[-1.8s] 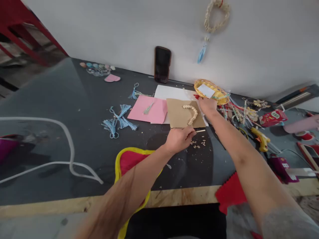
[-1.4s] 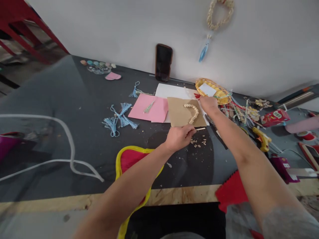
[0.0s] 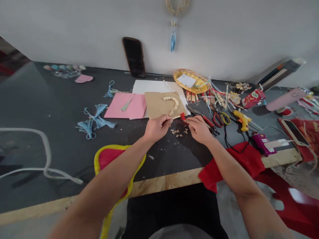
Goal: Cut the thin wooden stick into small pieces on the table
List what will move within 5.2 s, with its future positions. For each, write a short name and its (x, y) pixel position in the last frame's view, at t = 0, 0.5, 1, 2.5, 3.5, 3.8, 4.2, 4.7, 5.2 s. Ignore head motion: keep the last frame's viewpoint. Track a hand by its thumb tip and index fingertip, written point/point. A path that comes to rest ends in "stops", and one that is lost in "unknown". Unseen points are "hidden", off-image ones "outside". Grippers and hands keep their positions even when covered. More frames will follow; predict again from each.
thin wooden stick: (174, 118) (173, 118) (174, 119) (177, 123) (175, 121) (174, 121) (169, 125) (169, 128) (177, 134)
red tassel: (183, 117) (187, 108) (189, 103) stops
left hand: (170, 120)/(171, 123) (169, 121)/(171, 123) (169, 122)/(172, 122) (173, 125)/(175, 125) (173, 124)/(175, 122) (172, 123)/(174, 121) (175, 118)/(173, 118) (177, 122)/(176, 119) (185, 129)/(186, 126)
right hand: (190, 125)/(183, 122) (194, 109)/(189, 100) (188, 129)/(178, 128) (189, 129)/(183, 130) (185, 134)/(181, 135) (190, 130)/(182, 130) (185, 135)/(181, 134) (186, 130)/(184, 130) (189, 126)/(187, 124)

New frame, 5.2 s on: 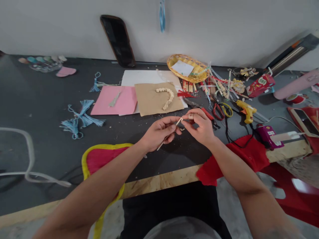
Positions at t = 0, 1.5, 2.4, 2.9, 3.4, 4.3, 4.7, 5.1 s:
thin wooden stick: (171, 131) (169, 119) (170, 121) (176, 124) stops
left hand: (179, 125)/(181, 121) (173, 120)/(172, 119) (174, 121)/(174, 121) (178, 125)/(178, 126) (179, 127)/(178, 129) stops
right hand: (184, 121)/(182, 119) (182, 125)/(182, 128) (180, 123)/(180, 124) (181, 123)/(180, 124) (180, 125)/(178, 126) stops

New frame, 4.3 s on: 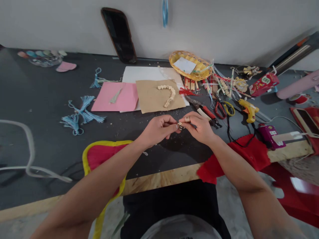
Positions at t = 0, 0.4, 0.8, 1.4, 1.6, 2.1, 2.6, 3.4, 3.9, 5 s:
thin wooden stick: (178, 123) (178, 123) (178, 123) (178, 123) (178, 123) (178, 123) (169, 114) (170, 114) (167, 111) (163, 110)
red-handled cutting shears: (201, 108) (201, 108) (201, 108) (201, 108) (201, 108) (201, 108) (201, 108) (201, 108) (215, 94) (181, 113)
left hand: (181, 126)/(177, 128) (180, 126)/(177, 128) (181, 126)/(177, 128) (179, 125)/(179, 127) (180, 125)/(178, 127) (179, 125)/(177, 128) (171, 116)/(169, 120) (171, 116)/(169, 119) (169, 112)/(167, 116) (169, 111)/(167, 117)
right hand: (182, 124)/(180, 124) (182, 123)/(179, 123) (182, 123)/(180, 124) (183, 123)/(181, 123) (182, 122)/(180, 124) (183, 122)/(180, 123) (190, 116)/(184, 117) (201, 114)/(204, 117) (207, 110)/(205, 102) (193, 125)/(183, 117)

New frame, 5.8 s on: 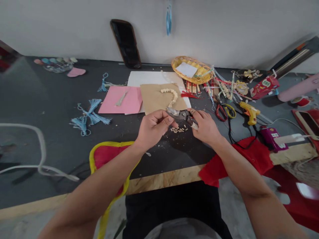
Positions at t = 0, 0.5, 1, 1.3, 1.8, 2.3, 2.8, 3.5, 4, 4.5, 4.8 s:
red-handled cutting shears: (185, 117) (186, 119) (190, 114) (191, 112) (191, 113) (192, 112) (192, 113) (191, 113) stops
right hand: (192, 124)/(187, 110) (192, 124)/(187, 110) (195, 122)/(191, 108) (194, 120)/(192, 105) (196, 120)/(190, 108) (195, 121)/(191, 105) (194, 120)/(191, 106) (194, 120)/(192, 105) (193, 120)/(191, 104) (195, 121)/(191, 108) (194, 121)/(190, 108)

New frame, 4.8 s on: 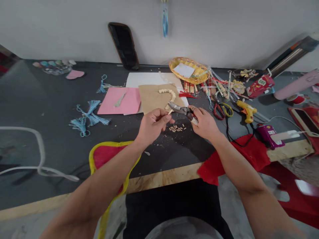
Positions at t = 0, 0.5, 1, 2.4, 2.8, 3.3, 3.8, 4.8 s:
left hand: (173, 115)/(169, 118) (174, 116)/(169, 121) (174, 122)/(169, 126) (173, 116)/(169, 118) (175, 120)/(168, 124) (173, 123)/(169, 126) (174, 117)/(169, 121) (170, 121)/(167, 128)

